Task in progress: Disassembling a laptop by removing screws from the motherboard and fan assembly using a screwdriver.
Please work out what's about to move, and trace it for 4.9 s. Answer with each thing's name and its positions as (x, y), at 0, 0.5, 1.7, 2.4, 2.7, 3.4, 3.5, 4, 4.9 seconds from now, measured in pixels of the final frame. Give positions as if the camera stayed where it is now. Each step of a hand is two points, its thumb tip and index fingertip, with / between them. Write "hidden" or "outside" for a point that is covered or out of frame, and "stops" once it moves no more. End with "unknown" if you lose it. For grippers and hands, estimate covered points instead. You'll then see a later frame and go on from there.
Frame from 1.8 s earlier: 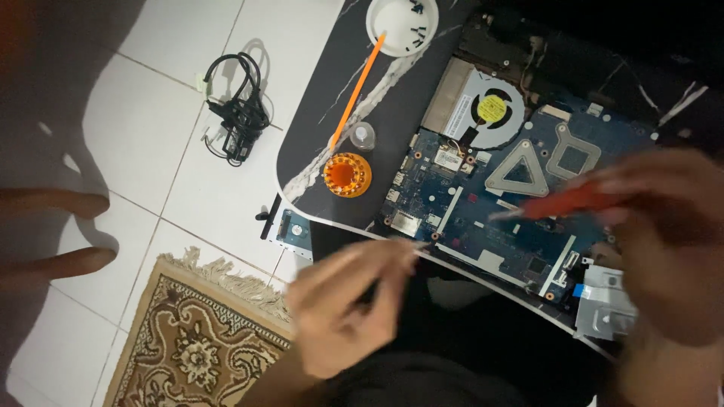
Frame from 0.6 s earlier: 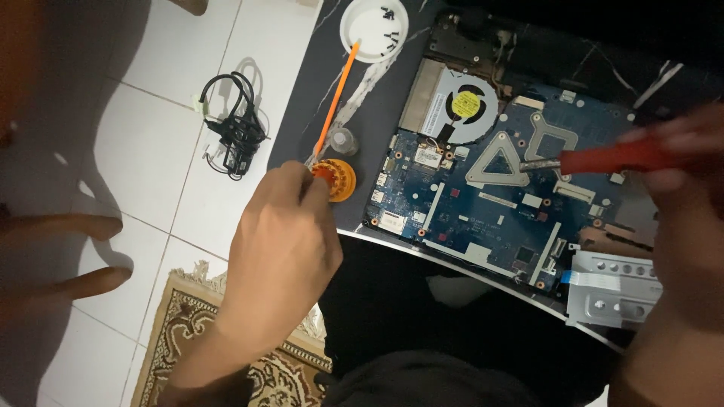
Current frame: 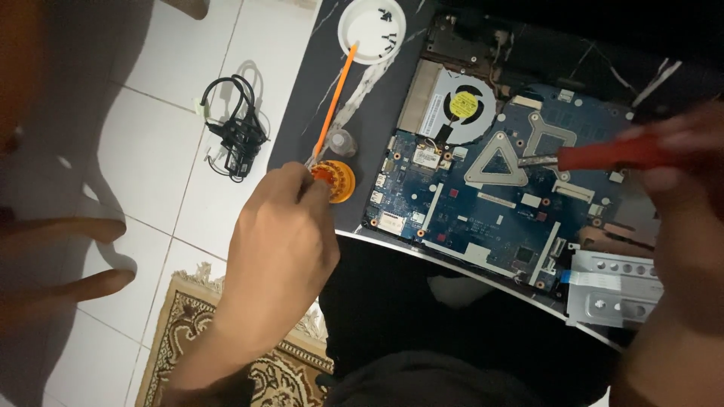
red-handled screwdriver: (603, 156) (613, 153) (595, 182) (550, 199) (553, 197) (554, 198) (545, 191) (496, 134) (486, 137)
small metal screwdriver bit: hidden hidden (414, 221) (457, 219) (459, 217) (462, 207) (455, 196) (444, 151) (443, 150)
left hand: (320, 206)/(322, 204) (302, 189)/(302, 148) (403, 233)/(401, 210) (441, 235)/(426, 222) (444, 235)/(431, 222) (454, 220)/(452, 200) (449, 212)/(446, 188) (452, 199)/(420, 146) (453, 200)/(414, 145)
right hand: (654, 169)/(666, 138) (664, 167)/(672, 143) (647, 187)/(664, 155) (593, 205)/(614, 169) (600, 197)/(624, 167) (594, 213)/(604, 168) (578, 213)/(587, 165) (495, 144)/(495, 110) (483, 135)/(489, 110)

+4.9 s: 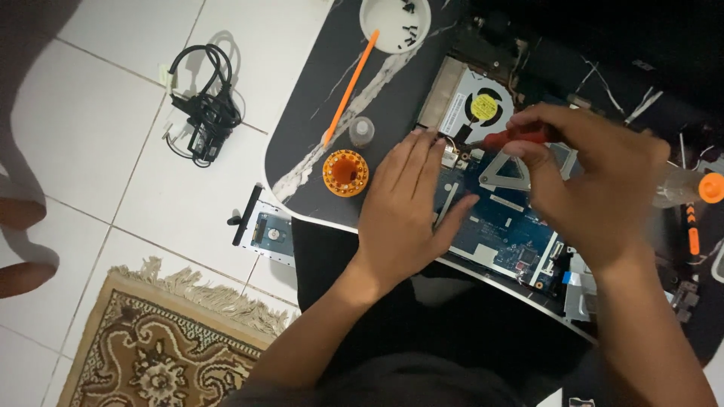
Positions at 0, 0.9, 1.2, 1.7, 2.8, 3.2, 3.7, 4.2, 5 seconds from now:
red-handled screwdriver: (511, 138) (519, 137) (496, 141) (491, 142) (491, 142) (491, 138) (490, 142) (488, 141) (513, 141)
right hand: (509, 136)/(518, 113) (520, 139)/(521, 117) (496, 151)/(485, 112) (503, 140)/(487, 117) (481, 144)/(489, 115) (469, 147)/(492, 112) (497, 141)/(491, 116) (505, 130)/(485, 118) (541, 149)/(525, 118)

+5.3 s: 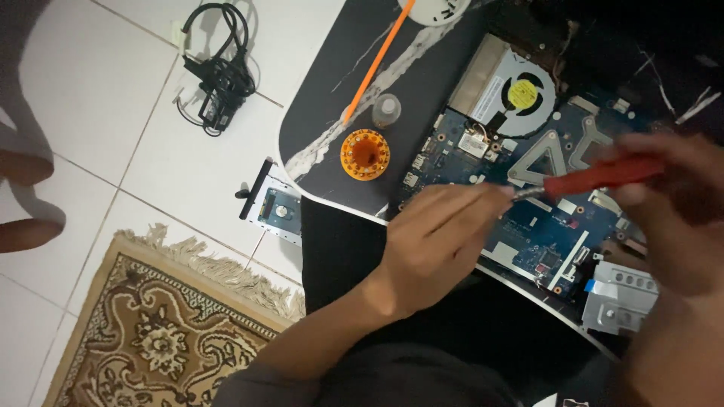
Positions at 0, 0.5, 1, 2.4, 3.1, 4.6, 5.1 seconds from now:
red-handled screwdriver: (588, 180) (554, 212) (604, 175) (616, 167) (613, 166) (613, 163) (607, 164)
orange round bit holder: (364, 155) (364, 155) (364, 155) (364, 155) (364, 155) (353, 142) (344, 142)
small metal screwdriver bit: (509, 198) (480, 211) (393, 124) hidden hidden hidden hidden
left hand: (496, 214)/(508, 192) (467, 218)/(490, 204) (356, 141)/(388, 114) (383, 124)/(423, 81) (385, 123)/(419, 90) (367, 181)/(378, 89) (386, 168)/(362, 99)
right hand: (619, 191)/(625, 142) (585, 234)/(595, 195) (648, 187)/(657, 157) (655, 184)/(677, 150) (651, 184)/(672, 149) (652, 180)/(666, 144) (628, 185)/(659, 149)

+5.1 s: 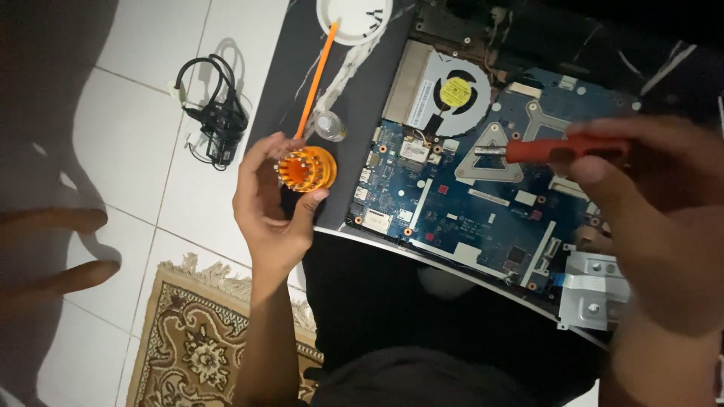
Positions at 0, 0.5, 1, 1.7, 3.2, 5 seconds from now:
red-handled screwdriver: (551, 150) (555, 144) (553, 147) (560, 143) (562, 140) hidden
orange round bit holder: (307, 170) (305, 170) (307, 175) (305, 188) (314, 194) (314, 177)
left hand: (330, 191)/(282, 138) (327, 192)/(290, 145) (303, 190)/(294, 181) (280, 190)/(275, 187) (334, 215)/(294, 162) (334, 188)/(284, 167)
right hand: (579, 170)/(603, 125) (590, 160)/(605, 115) (587, 158)/(598, 118) (600, 152)/(605, 117) (607, 149)/(603, 125) unknown

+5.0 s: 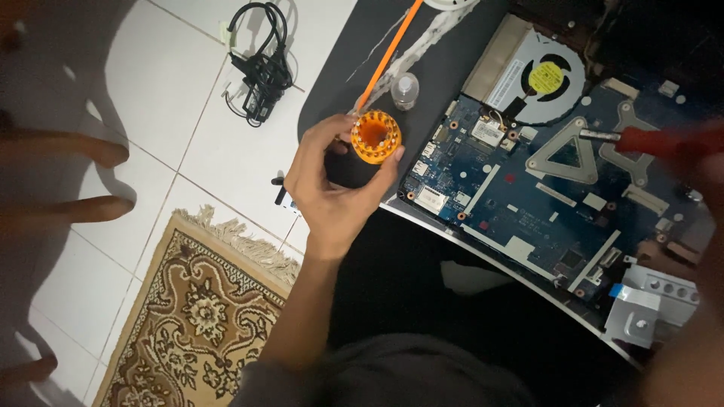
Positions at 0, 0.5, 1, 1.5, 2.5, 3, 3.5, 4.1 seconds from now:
red-handled screwdriver: hidden hidden (639, 148) (632, 150) (492, 221) (466, 197) (499, 192) (495, 199)
orange and black long screwdriver: hidden hidden hidden hidden outside outside outside (657, 103)
left hand: (395, 152)/(352, 117) (396, 140)/(348, 130) (400, 142)/(343, 109) (392, 147)/(348, 106) (481, 228)/(519, 199) (476, 192)/(463, 182) (509, 199)/(483, 181) (497, 196)/(472, 184)

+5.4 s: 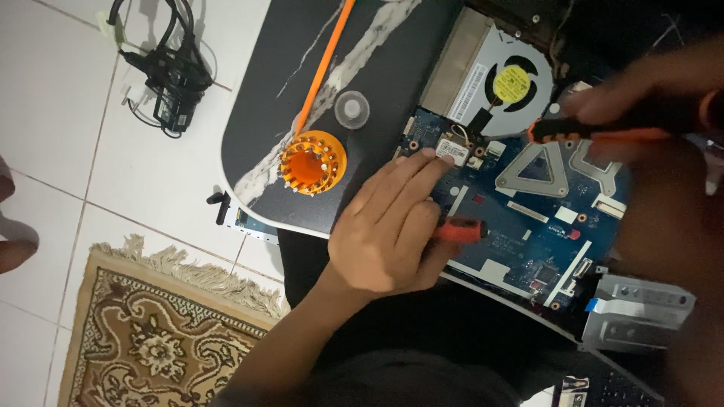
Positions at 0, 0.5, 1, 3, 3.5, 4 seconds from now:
red-handled screwdriver: (460, 230) (461, 229) (486, 267) (514, 194) (495, 208) (487, 205)
orange round bit holder: (313, 162) (313, 162) (313, 162) (313, 162) (313, 162) (322, 147)
orange and black long screwdriver: (588, 132) (613, 119) hidden outside stops
left hand: (459, 224)/(436, 215) (472, 235)/(438, 217) (509, 272)/(503, 252) (473, 206)/(521, 180) (463, 218)/(470, 194) (358, 151)/(262, 103)
right hand: (565, 197)/(597, 105) (616, 146)/(603, 97) unknown

